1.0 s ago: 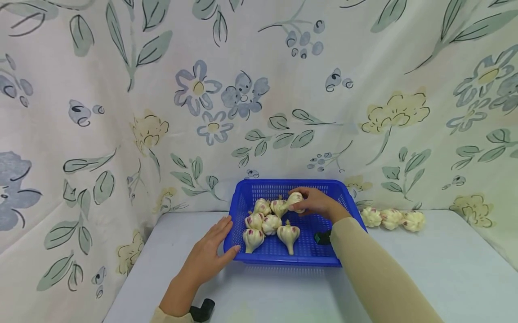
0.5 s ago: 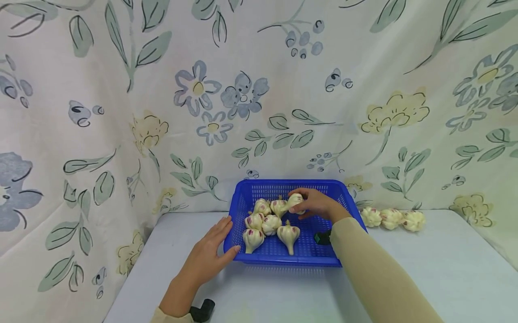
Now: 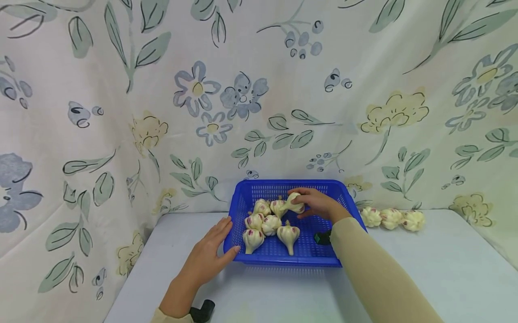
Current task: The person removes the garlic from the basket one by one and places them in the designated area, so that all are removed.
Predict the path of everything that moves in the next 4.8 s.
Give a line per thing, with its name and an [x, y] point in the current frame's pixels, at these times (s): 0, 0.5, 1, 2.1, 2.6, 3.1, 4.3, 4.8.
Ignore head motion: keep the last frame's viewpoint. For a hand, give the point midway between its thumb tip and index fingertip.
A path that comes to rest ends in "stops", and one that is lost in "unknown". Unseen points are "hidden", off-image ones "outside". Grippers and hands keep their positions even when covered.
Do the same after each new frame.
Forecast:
white garlic bulb with purple streaks: [295, 203] [295, 204] [290, 195] [392, 180] [420, 206] [446, 230] hidden [438, 225]
right hand: [289, 198] [288, 200] [288, 191] [394, 177] unknown

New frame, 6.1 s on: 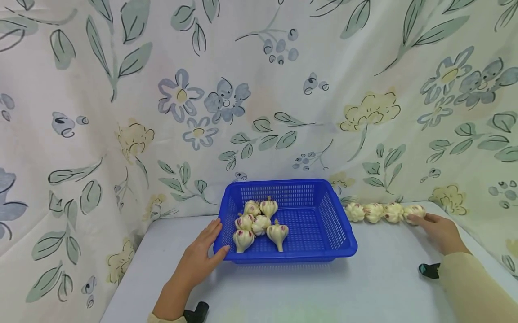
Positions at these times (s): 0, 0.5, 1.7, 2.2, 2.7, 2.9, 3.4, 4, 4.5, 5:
right hand: [423, 217] [422, 218] [424, 218] [425, 219] [427, 198] [399, 179] [316, 189] [275, 207] [275, 221] [273, 229]

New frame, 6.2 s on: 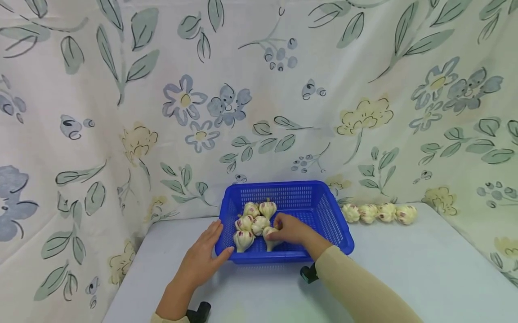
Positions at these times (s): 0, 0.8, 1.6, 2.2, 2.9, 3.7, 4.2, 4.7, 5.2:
white garlic bulb with purple streaks: [271, 236] [270, 238] [269, 231] [266, 227] [269, 221] [352, 204] [371, 208] [360, 223] [358, 226]
right hand: [271, 235] [266, 240] [265, 232] [263, 226] [266, 221] [352, 201] [375, 205] [360, 221] [359, 226]

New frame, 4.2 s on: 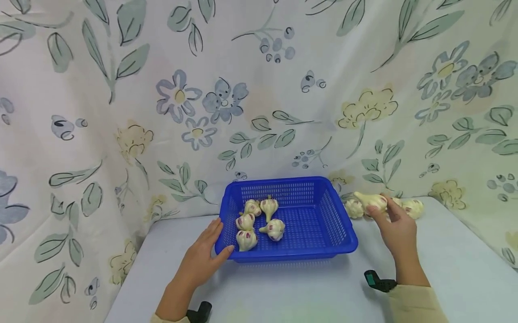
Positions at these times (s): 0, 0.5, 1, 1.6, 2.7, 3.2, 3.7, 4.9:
white garlic bulb with purple streaks: [375, 204] [363, 219] [362, 223] stops
right hand: [379, 200] [364, 217] [363, 222] [367, 223] [369, 222] [369, 222] [370, 219] [306, 210]

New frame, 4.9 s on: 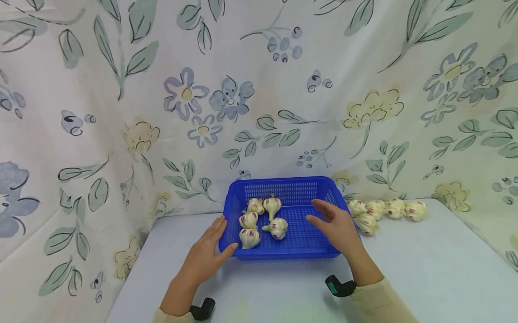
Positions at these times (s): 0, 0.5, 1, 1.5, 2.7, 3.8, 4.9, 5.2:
right hand: [310, 209] [280, 212] [276, 221] [274, 228] [277, 235] [275, 234] [271, 224] [271, 222]

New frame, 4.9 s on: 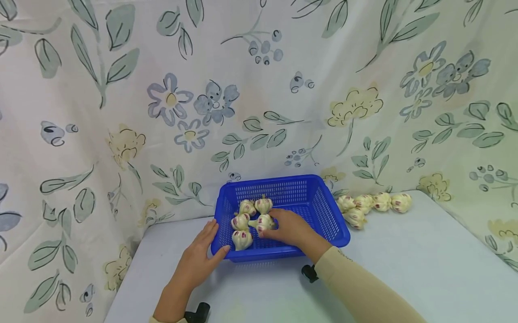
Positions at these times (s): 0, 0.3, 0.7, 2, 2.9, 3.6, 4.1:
white garlic bulb with purple streaks: [265, 224] [264, 222] [265, 217] [315, 205] [372, 199] [385, 218] [378, 222]
right hand: [263, 224] [262, 222] [265, 218] [317, 205] [374, 198] [388, 215] [383, 221]

